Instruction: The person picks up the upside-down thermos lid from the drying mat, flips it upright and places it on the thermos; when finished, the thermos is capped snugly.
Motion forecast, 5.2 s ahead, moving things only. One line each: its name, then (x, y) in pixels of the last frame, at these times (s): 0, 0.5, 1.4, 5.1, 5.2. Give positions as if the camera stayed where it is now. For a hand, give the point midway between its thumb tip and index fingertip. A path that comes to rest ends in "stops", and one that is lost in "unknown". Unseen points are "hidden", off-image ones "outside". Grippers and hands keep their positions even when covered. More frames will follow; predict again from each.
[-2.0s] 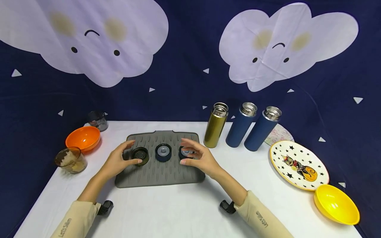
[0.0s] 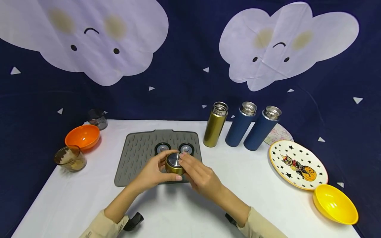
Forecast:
gold thermos lid: (174, 164) (177, 145) (219, 104) (221, 109) (220, 109)
left hand: (180, 164) (183, 145) (223, 104) (224, 108) (224, 108)
right hand: (182, 166) (209, 140) (216, 117) stops

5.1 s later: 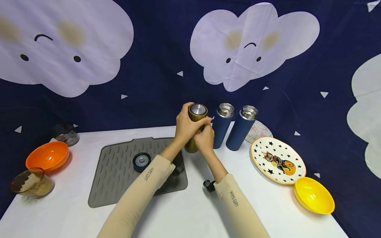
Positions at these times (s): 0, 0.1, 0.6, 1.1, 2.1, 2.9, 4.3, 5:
blue lid with steel top: (142, 162) (142, 162) (142, 162) (142, 162) (145, 158) (153, 162) (156, 166) (156, 167)
left hand: (201, 111) (201, 111) (186, 115) (143, 150) (150, 157) (158, 162) (163, 168) (164, 168)
right hand: (197, 123) (196, 123) (194, 121) (198, 126) (174, 151) (161, 162) (176, 162) (222, 121)

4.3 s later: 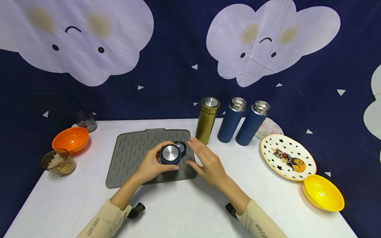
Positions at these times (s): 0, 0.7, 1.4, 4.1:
blue lid with steel top: (170, 155) (170, 155) (196, 132) (225, 126)
blue thermos: (231, 122) (231, 121) (223, 141) (221, 145)
left hand: (177, 156) (177, 156) (203, 133) unknown
right hand: (189, 152) (233, 116) (225, 134) (220, 140)

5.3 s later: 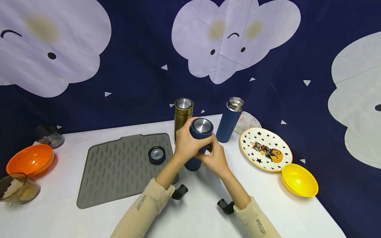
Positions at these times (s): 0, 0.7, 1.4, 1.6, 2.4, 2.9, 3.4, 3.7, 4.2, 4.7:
blue lid with steel top: (201, 129) (196, 129) (195, 130) (201, 128) (212, 105) stops
blue lid with black display top: (157, 155) (157, 155) (157, 155) (157, 155) (157, 155) (153, 157) (153, 158) (151, 158) (149, 165) (147, 169)
blue thermos: (195, 152) (193, 150) (191, 151) (195, 147) (206, 124) stops
left hand: (207, 129) (198, 128) (201, 132) (193, 131) (149, 151) (156, 153) (157, 155) (157, 156) (161, 161) (157, 160)
right hand: (197, 144) (193, 144) (192, 145) (197, 140) (209, 116) (209, 116) (210, 127) (196, 141) (164, 162) (164, 167)

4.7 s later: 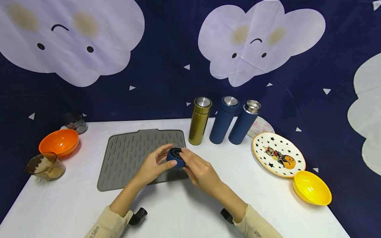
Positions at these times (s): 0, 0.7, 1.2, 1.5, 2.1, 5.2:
blue lid with black display top: (176, 157) (173, 156) (175, 159) (174, 160) (184, 149) (231, 127)
blue thermos: (244, 123) (244, 123) (244, 123) (245, 123) (228, 141) (221, 146)
left hand: (176, 153) (177, 157) (177, 159) (177, 160) (186, 149) unknown
right hand: (183, 160) (198, 146) (251, 116) (249, 113) (230, 131) (219, 137)

